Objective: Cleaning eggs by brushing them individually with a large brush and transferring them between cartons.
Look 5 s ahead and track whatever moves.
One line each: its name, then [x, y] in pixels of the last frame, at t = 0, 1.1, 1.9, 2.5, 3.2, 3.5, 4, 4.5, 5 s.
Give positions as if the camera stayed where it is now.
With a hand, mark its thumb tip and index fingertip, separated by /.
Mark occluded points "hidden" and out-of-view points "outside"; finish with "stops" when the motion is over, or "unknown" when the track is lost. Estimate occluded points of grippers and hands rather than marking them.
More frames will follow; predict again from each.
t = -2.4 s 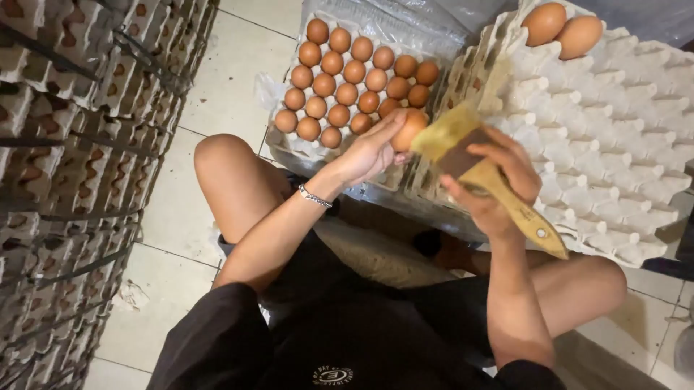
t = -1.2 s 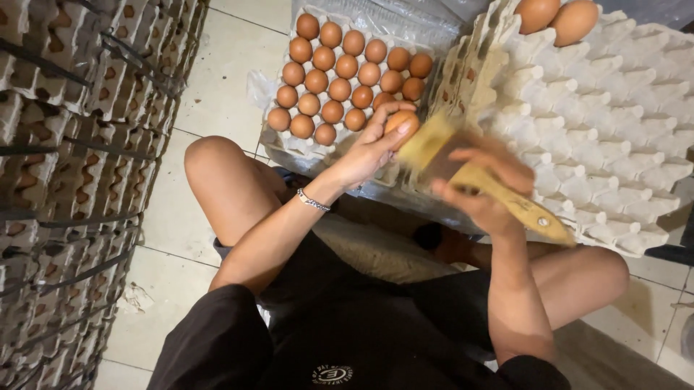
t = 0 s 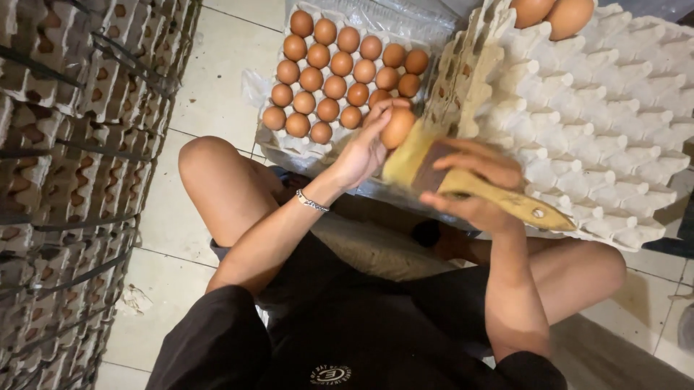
large wooden-handled brush: [466, 181] [469, 180] [485, 165] [475, 165] [465, 174] [469, 173] [480, 161] [463, 178] [469, 177]
left hand: [387, 110]/[403, 97] [395, 117]/[410, 104] [394, 119]/[400, 105] [403, 124]/[416, 109] [388, 104]/[402, 91] [392, 114]/[399, 96] [395, 116]/[400, 101] [393, 113]/[402, 97] [394, 117]/[409, 96]
right hand: [415, 192]/[436, 163] [419, 191]/[440, 161] [431, 172]/[453, 150] [433, 164]/[458, 144] [418, 182]/[438, 154] [424, 180]/[446, 154] [434, 159]/[461, 139] [417, 190]/[433, 160] [422, 193]/[440, 165]

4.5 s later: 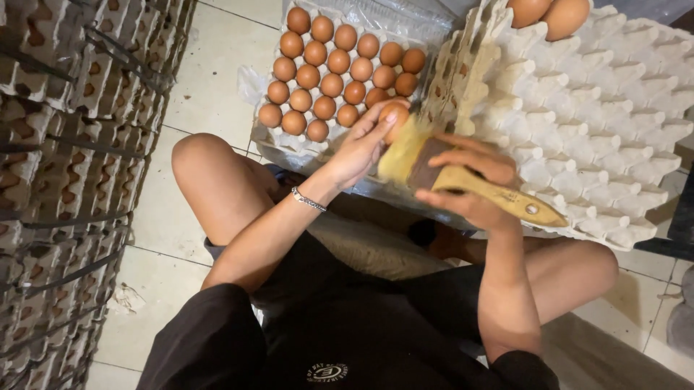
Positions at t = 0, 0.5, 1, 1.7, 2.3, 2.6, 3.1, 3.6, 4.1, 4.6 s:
large wooden-handled brush: [461, 178] [467, 177] [476, 161] [471, 165] [475, 163] [463, 174] [467, 173] [476, 161] [462, 174] [468, 174]
left hand: [392, 112]/[400, 96] [393, 116]/[407, 95] [397, 120]/[404, 107] [386, 116]/[397, 105] [398, 120]/[406, 109] [391, 118]/[395, 103] [393, 113]/[405, 97] [393, 115]/[407, 103] [388, 112]/[399, 97] [393, 119]/[400, 103]
right hand: [414, 190]/[431, 159] [419, 192]/[438, 165] [432, 162]/[459, 141] [425, 169]/[449, 144] [428, 163]/[454, 142] [415, 186]/[437, 159] [418, 189]/[439, 159] [430, 160]/[457, 139] [416, 184]/[435, 158] [418, 187]/[440, 160]

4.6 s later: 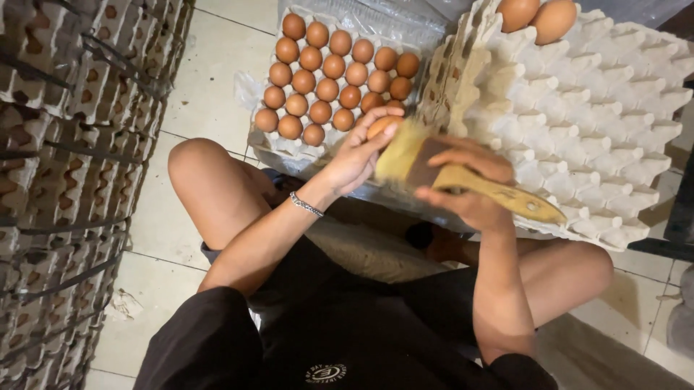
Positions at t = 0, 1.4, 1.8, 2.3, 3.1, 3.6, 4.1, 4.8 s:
left hand: [385, 123]/[392, 107] [379, 116]/[394, 103] [381, 118]/[393, 104] [378, 116]/[386, 104] [374, 113]/[377, 92] [379, 111]/[393, 97] [384, 121]/[400, 111] [372, 115]/[387, 105]
right hand: [410, 189]/[431, 162] [408, 173]/[430, 149] [416, 165]/[441, 142] [403, 188]/[423, 162] [412, 172]/[434, 151] [412, 192]/[430, 164] [415, 167]/[438, 144] [407, 180]/[427, 155]

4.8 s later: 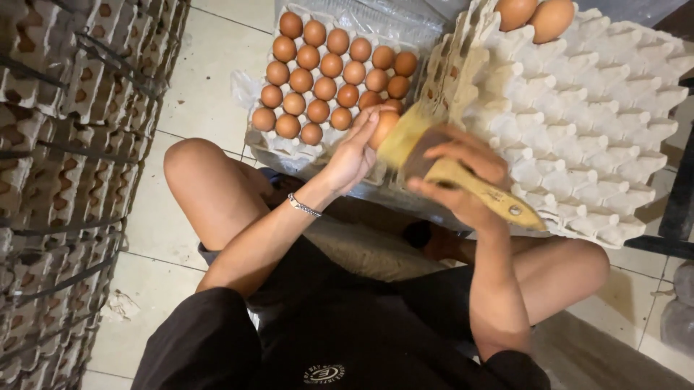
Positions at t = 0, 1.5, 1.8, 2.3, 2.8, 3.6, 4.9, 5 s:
left hand: [373, 112]/[387, 102] [391, 121]/[398, 108] [383, 114]/[396, 98] [384, 116]/[390, 98] [371, 113]/[377, 101] [384, 114]/[396, 104] [374, 113]/[388, 102] [376, 115]/[386, 99]
right hand: [407, 178]/[428, 153] [403, 193]/[422, 164] [414, 177]/[436, 155] [409, 181]/[432, 154] [410, 194]/[426, 164] [411, 193]/[427, 165] [410, 189]/[429, 165] [415, 167]/[437, 149]

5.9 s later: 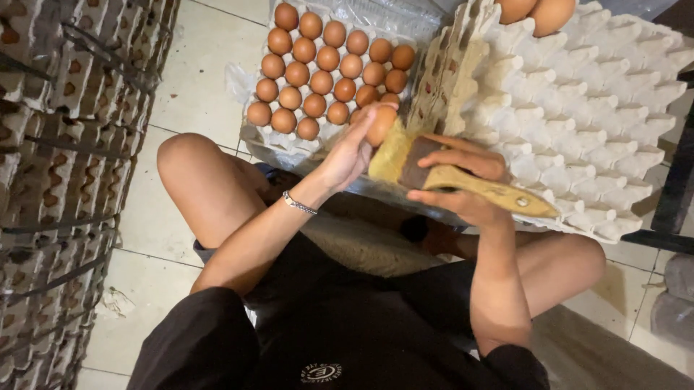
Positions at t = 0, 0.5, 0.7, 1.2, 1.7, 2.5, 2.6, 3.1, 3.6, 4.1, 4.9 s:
large wooden-handled brush: [451, 177] [457, 163] [459, 163] [447, 170] [597, 160] [617, 165] [620, 165] [622, 167] [609, 168] [588, 165] [594, 168]
brown egg: [380, 124] [382, 120] [384, 124] [380, 118] [372, 112] [605, 8] [596, 12] [582, 26] [587, 30] stops
left hand: [371, 106]/[386, 98] [381, 115]/[387, 97] [371, 109]/[389, 100] [375, 112]/[382, 95] [371, 105]/[370, 89] [592, 35]/[632, 1] [577, 27]/outside [568, 29]/[579, 26] [355, 119]/[349, 103] [310, 154]/[316, 123] [316, 147]/[303, 129]
right hand: [407, 190]/[423, 163] [414, 166]/[437, 144] [414, 162]/[438, 141] [406, 181]/[424, 155] [557, 153]/[596, 138] [585, 145]/[617, 138] [586, 146]/[617, 139] [583, 148]/[621, 141] [574, 148]/[618, 138] [547, 148]/[594, 136] [595, 158]/[600, 142]

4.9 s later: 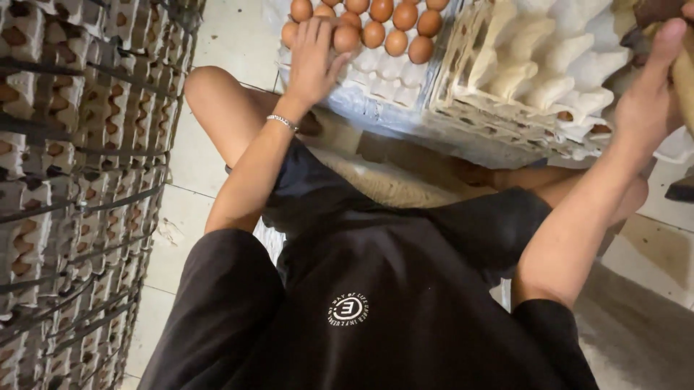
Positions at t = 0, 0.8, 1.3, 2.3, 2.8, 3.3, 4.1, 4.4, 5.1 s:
large wooden-handled brush: [674, 43] [439, 110] [507, 53] outside outside outside outside outside outside
brown egg: [345, 39] [396, 74] outside outside outside outside outside outside outside
left hand: [350, 53]/[338, 31] [403, 66]/[418, 67] outside outside outside outside outside outside outside
right hand: [677, 27]/[686, 11] [432, 100]/[443, 72] [490, 46]/[502, 5] outside outside/[498, 5] outside/[508, 1] outside/[515, 0] outside outside

